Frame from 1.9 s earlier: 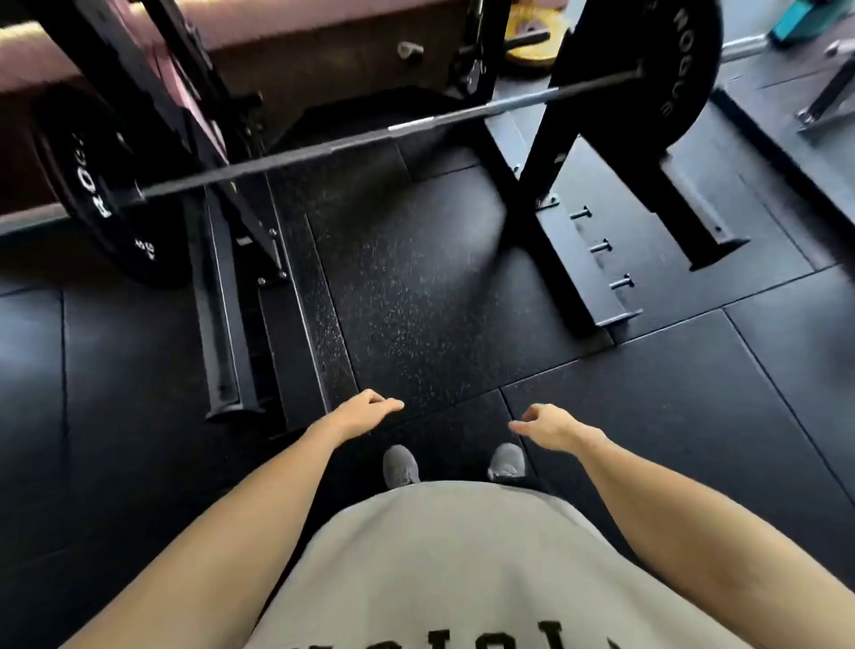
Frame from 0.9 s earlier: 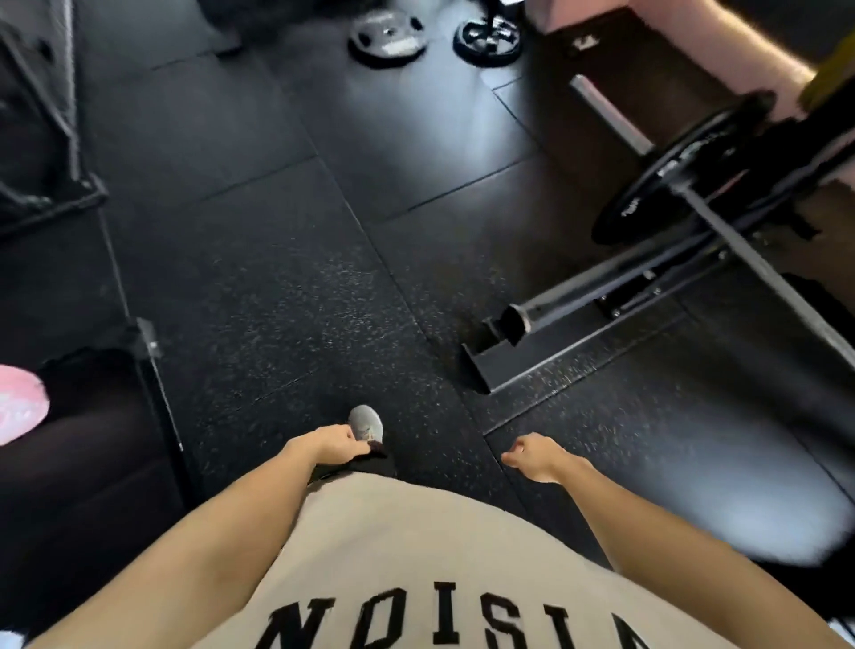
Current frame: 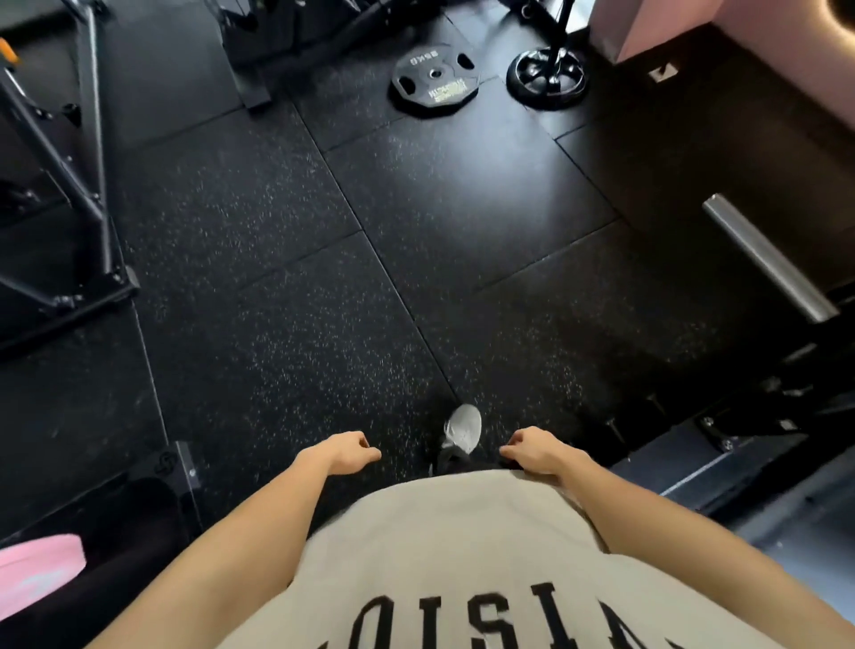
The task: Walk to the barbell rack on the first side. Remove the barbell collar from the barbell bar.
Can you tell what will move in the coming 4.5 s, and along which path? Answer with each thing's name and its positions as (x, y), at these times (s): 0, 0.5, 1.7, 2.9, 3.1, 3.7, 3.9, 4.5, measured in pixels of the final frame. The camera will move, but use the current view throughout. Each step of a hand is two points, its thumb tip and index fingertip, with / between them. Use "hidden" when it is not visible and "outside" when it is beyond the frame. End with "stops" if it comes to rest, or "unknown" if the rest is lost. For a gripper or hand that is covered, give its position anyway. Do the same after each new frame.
left hand: (380, 441)/(368, 444) (401, 262)/(390, 272) outside (670, 36)/(668, 48) (708, 41)/(705, 55) outside outside outside
right hand: (502, 440)/(511, 448) (505, 271)/(513, 284) outside/(635, 13) (595, 73)/(585, 86) (623, 86)/(613, 100) outside outside outside/(851, 318)

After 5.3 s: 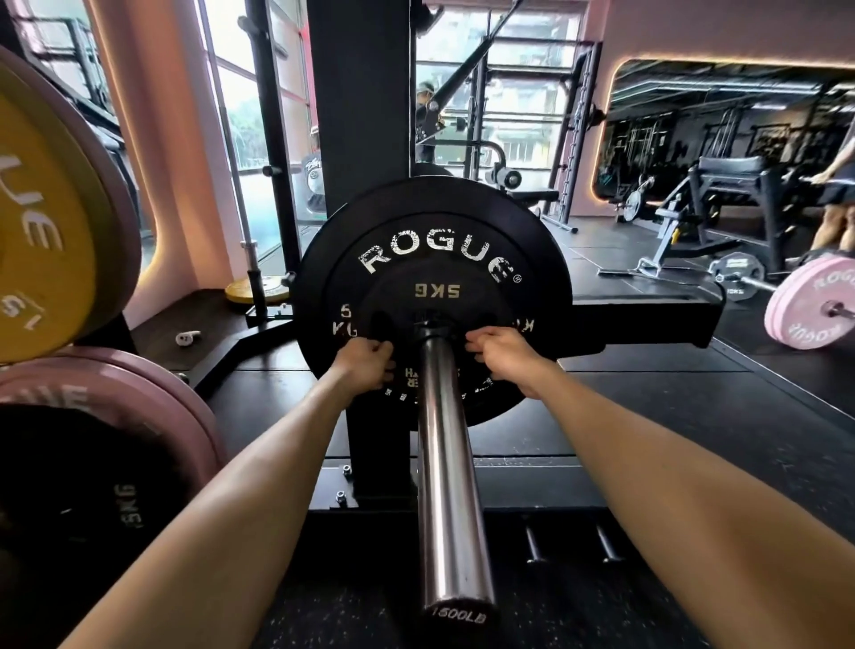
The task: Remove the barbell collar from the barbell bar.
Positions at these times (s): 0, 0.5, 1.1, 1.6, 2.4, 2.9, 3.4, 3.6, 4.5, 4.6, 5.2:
black barbell collar: (433, 328) (436, 329) (438, 332) (434, 333) (438, 333) (439, 335) (457, 456) (468, 567) (709, 335) (710, 283) (642, 255)
left hand: (388, 343)/(395, 356) (405, 329)/(410, 350) (414, 312)/(408, 330) (426, 311)/(417, 344) (430, 310)/(405, 321) (424, 322)/(404, 341) (432, 425)/(435, 457) (457, 509)/(450, 507) (769, 321)/(623, 270) (738, 281)/(637, 231) (633, 253)/(595, 237)
right hand: (477, 341)/(463, 338) (464, 346)/(460, 363) (463, 319)/(458, 355) (445, 311)/(461, 342) (449, 303)/(460, 347) (479, 326)/(474, 366) (518, 425)/(504, 498) (547, 498)/(530, 587) (802, 290)/(774, 342) (792, 255)/(757, 286) (673, 253)/(674, 260)

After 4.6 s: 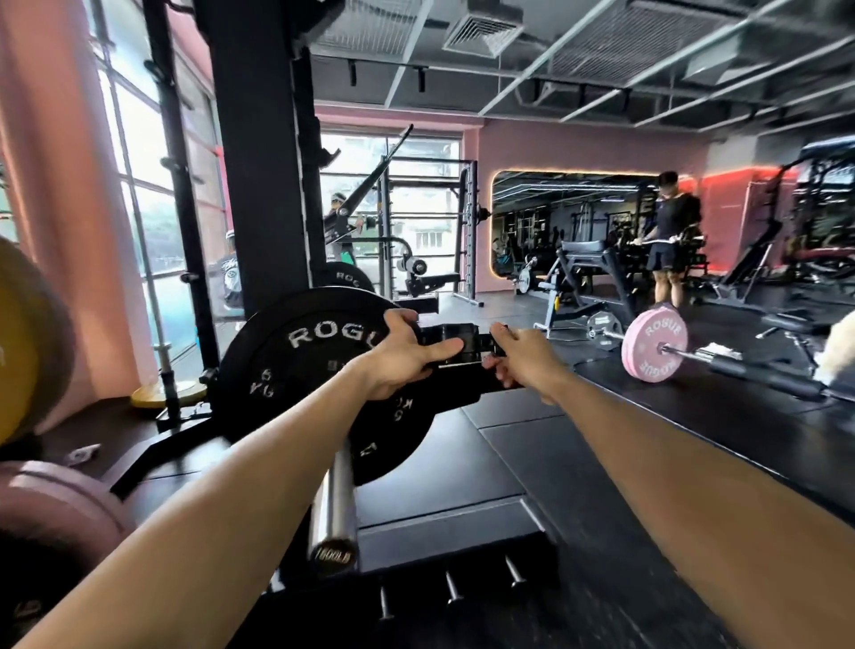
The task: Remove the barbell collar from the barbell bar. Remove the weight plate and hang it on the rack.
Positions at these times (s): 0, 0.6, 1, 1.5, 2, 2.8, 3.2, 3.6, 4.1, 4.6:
black barbell collar: (457, 344) (477, 328) (477, 346) stops
small black Hammer Strength 5 kg plate: (345, 401) (345, 401) (345, 401) (345, 401) (345, 401) (345, 401) (345, 401) (335, 401) (336, 408) (336, 454)
left hand: (462, 341)/(423, 320) (471, 326)/(448, 317) (472, 349)/(453, 341) (475, 358)/(451, 344) (480, 371)/(470, 358) (336, 379)/(325, 369) (297, 394)/(280, 381) (285, 400)/(268, 382) (292, 410)/(272, 386) (262, 447)/(267, 431)
right hand: (495, 326)/(488, 342) (497, 324)/(497, 328) (493, 346)/(493, 352) (493, 347)/(504, 348) (495, 364)/(506, 364) (413, 372)/(422, 364) (378, 383)/(392, 373) (376, 395)/(396, 377) (375, 394)/(387, 380) (389, 428)/(393, 411)

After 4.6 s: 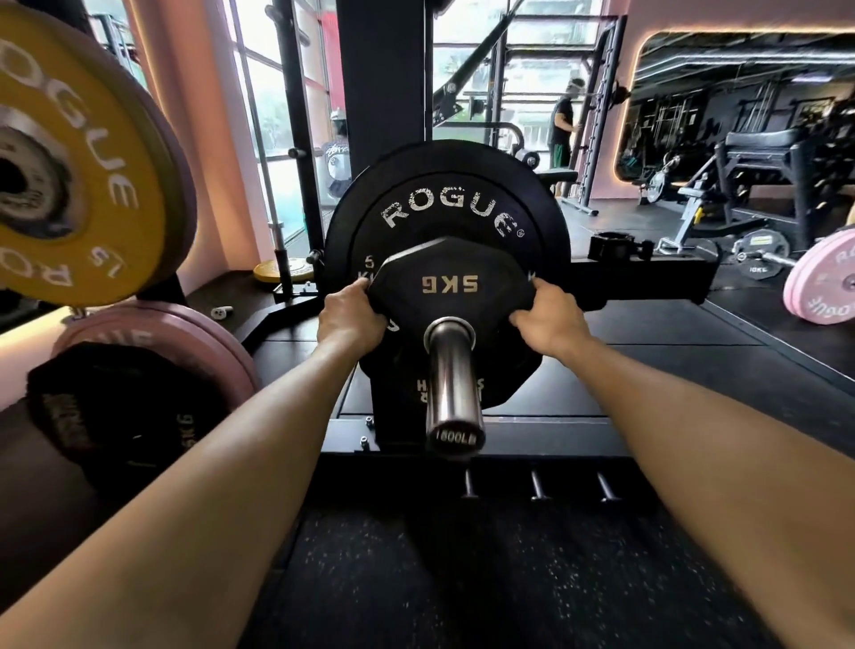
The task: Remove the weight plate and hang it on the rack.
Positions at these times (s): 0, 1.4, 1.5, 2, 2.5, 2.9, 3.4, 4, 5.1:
small black Hammer Strength 5 kg plate: (449, 336) (487, 180) (496, 108) hidden hidden hidden hidden hidden outside
left hand: (372, 315)/(377, 299) (355, 116)/(368, 113) (358, 21)/(369, 22) unknown
right hand: (514, 316)/(520, 297) (620, 152)/(649, 146) (637, 58)/(673, 42) unknown

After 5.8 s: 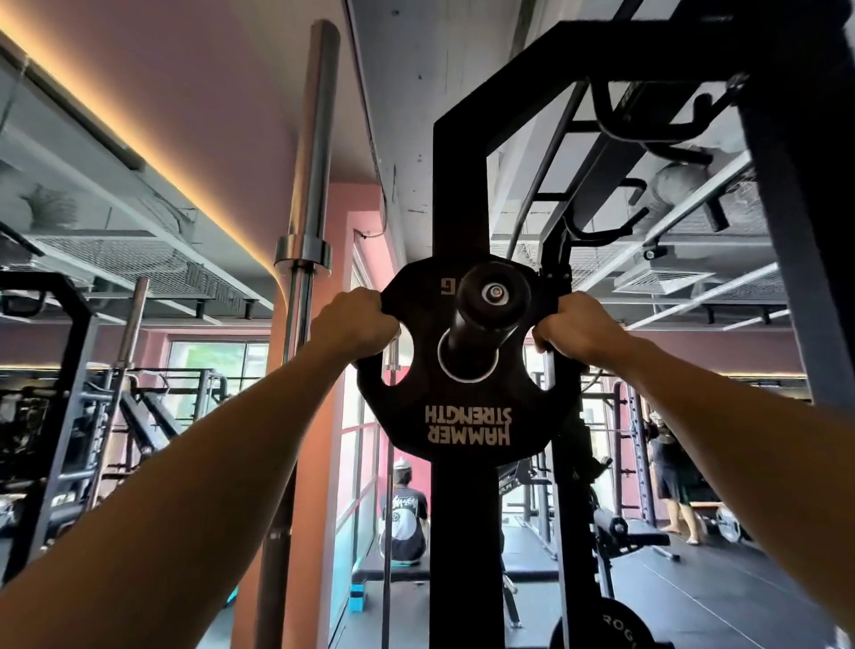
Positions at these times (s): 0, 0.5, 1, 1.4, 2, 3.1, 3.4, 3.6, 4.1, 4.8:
left hand: (385, 331)/(378, 330) (393, 332)/(371, 320) (408, 547)/(372, 503) outside/(428, 597) unknown
right hand: (544, 346)/(546, 349) (534, 341)/(541, 342) (598, 527)/(610, 490) outside unknown

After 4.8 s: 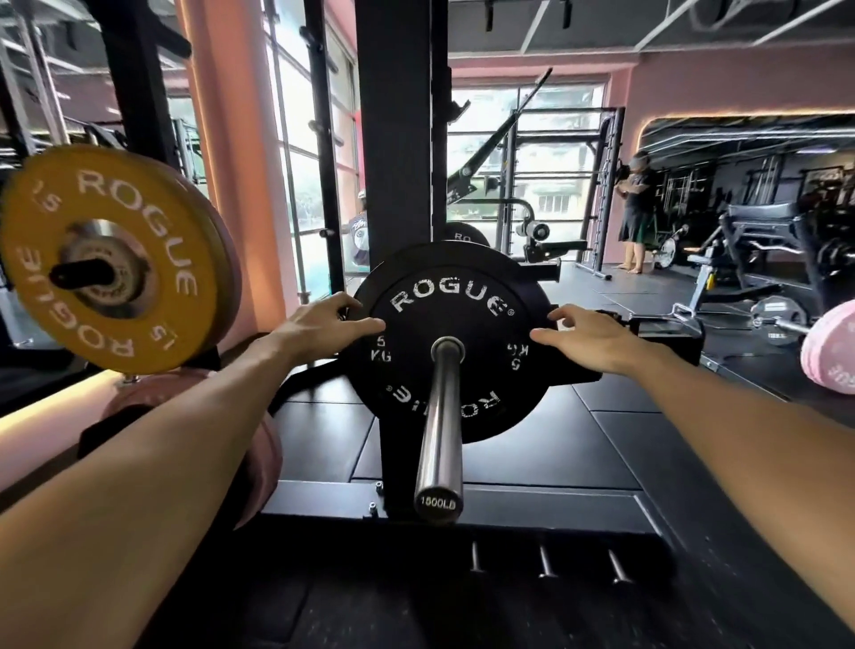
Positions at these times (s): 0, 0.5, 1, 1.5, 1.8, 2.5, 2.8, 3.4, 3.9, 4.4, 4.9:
black Rogue 5 kg bumper plate: (448, 348) (447, 347) (450, 354) (449, 370) (447, 398) (440, 502) (438, 451) outside hidden outside outside
left hand: (392, 323)/(368, 309) (410, 306)/(374, 277) (406, 310)/(373, 288) (397, 323)/(360, 302) (389, 344)/(346, 312) (336, 433)/(280, 368) (325, 347)/(261, 277) unknown
right hand: (530, 328)/(546, 316) (495, 303)/(529, 284) (480, 297)/(507, 287) (478, 306)/(508, 296) (489, 332)/(511, 309) (516, 413)/(550, 368) (544, 339)/(569, 303) unknown

